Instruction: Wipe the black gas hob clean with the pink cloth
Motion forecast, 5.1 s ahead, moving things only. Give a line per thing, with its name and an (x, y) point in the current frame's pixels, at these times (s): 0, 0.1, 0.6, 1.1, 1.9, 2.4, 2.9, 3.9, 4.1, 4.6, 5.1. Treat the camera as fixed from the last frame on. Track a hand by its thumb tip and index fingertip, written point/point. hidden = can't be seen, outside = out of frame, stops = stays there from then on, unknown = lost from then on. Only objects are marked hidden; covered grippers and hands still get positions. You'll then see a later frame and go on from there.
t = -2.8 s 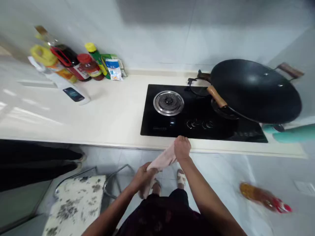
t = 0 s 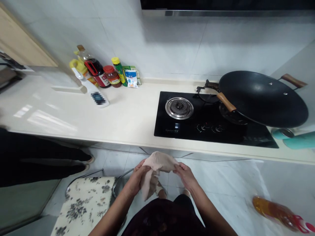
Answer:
pink cloth: (157, 167) (156, 165) (176, 167) (192, 162) (188, 162) (192, 158) (219, 156) (189, 155) (170, 155) (151, 163) (158, 160)
left hand: (151, 169)/(152, 163) (151, 169)/(152, 165) (170, 174)/(170, 172) (188, 169)/(188, 167) (187, 169)/(187, 167) (196, 163)/(195, 162) (224, 162)/(220, 160) (186, 155)/(185, 155) (167, 154)/(166, 154) (151, 161)/(149, 163) (160, 163)/(159, 164)
right hand: (175, 164)/(174, 166) (179, 162)/(180, 166) (197, 150)/(194, 150) (201, 142)/(199, 142) (195, 143)/(193, 143) (196, 141)/(195, 142) (228, 144)/(227, 146) (211, 143)/(208, 145) (191, 142)/(188, 144) (163, 139)/(160, 142) (169, 138)/(168, 141)

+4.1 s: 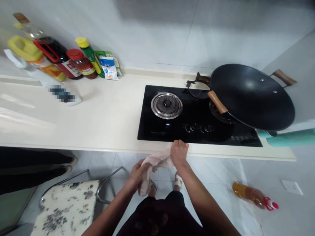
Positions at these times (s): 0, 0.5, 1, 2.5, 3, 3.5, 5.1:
pink cloth: (156, 162) (134, 172) (142, 169) (184, 164) (147, 169) (136, 176) (150, 188)
left hand: (151, 163)/(151, 161) (133, 172)/(132, 172) (143, 175)/(142, 174) unknown
right hand: (179, 144)/(175, 146) (148, 143)/(145, 146) (155, 141)/(154, 144) (205, 144)/(201, 145) (165, 143)/(162, 146) (143, 144)/(143, 148) (166, 169)/(163, 166)

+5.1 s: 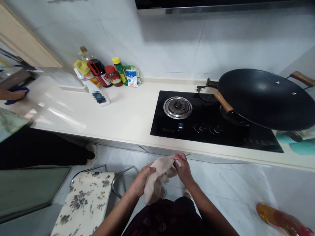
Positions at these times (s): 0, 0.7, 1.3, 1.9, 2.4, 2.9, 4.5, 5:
pink cloth: (158, 174) (176, 166) (194, 154) (194, 158) (203, 153) (234, 157) (192, 158) (156, 149)
left hand: (155, 170)/(160, 167) (173, 169)/(174, 164) (192, 156)/(195, 148) unknown
right hand: (174, 161)/(171, 159) (185, 157)/(182, 156) (198, 142)/(198, 143) (198, 148)/(194, 143) (206, 148)/(201, 142) (239, 153)/(232, 147) (195, 146)/(193, 145) (159, 141)/(158, 141)

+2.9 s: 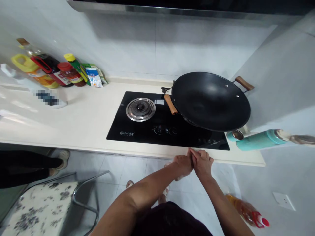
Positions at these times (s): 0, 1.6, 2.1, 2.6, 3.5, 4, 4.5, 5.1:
pink cloth: (189, 159) (149, 163) (113, 156) (108, 163) (139, 155) (140, 156) (104, 152) (144, 155)
right hand: (193, 154)/(189, 149) (154, 151)/(153, 150) (116, 148)/(116, 148) (115, 149)/(113, 145) (145, 153)/(142, 149) (145, 155)/(143, 148) (111, 150)/(109, 145) (148, 150)/(145, 145)

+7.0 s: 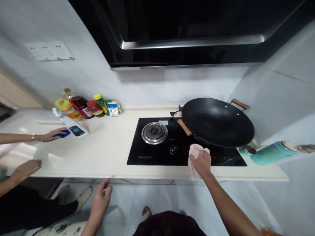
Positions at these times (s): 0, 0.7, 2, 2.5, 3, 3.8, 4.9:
pink cloth: (196, 159) (160, 161) (183, 145) hidden hidden (193, 160) (185, 162)
left hand: (111, 185)/(110, 181) (113, 155)/(111, 153) stops
right hand: (192, 156)/(197, 151) (154, 157)/(159, 150) (184, 148)/(183, 142) unknown

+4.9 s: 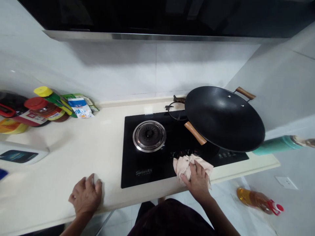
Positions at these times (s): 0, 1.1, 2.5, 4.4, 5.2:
pink cloth: (191, 167) (183, 144) (155, 165) (191, 144) (183, 137)
right hand: (182, 174)/(187, 164) (191, 147)/(187, 142) (154, 178)/(153, 172) (200, 144)/(201, 149) (191, 139)/(191, 140)

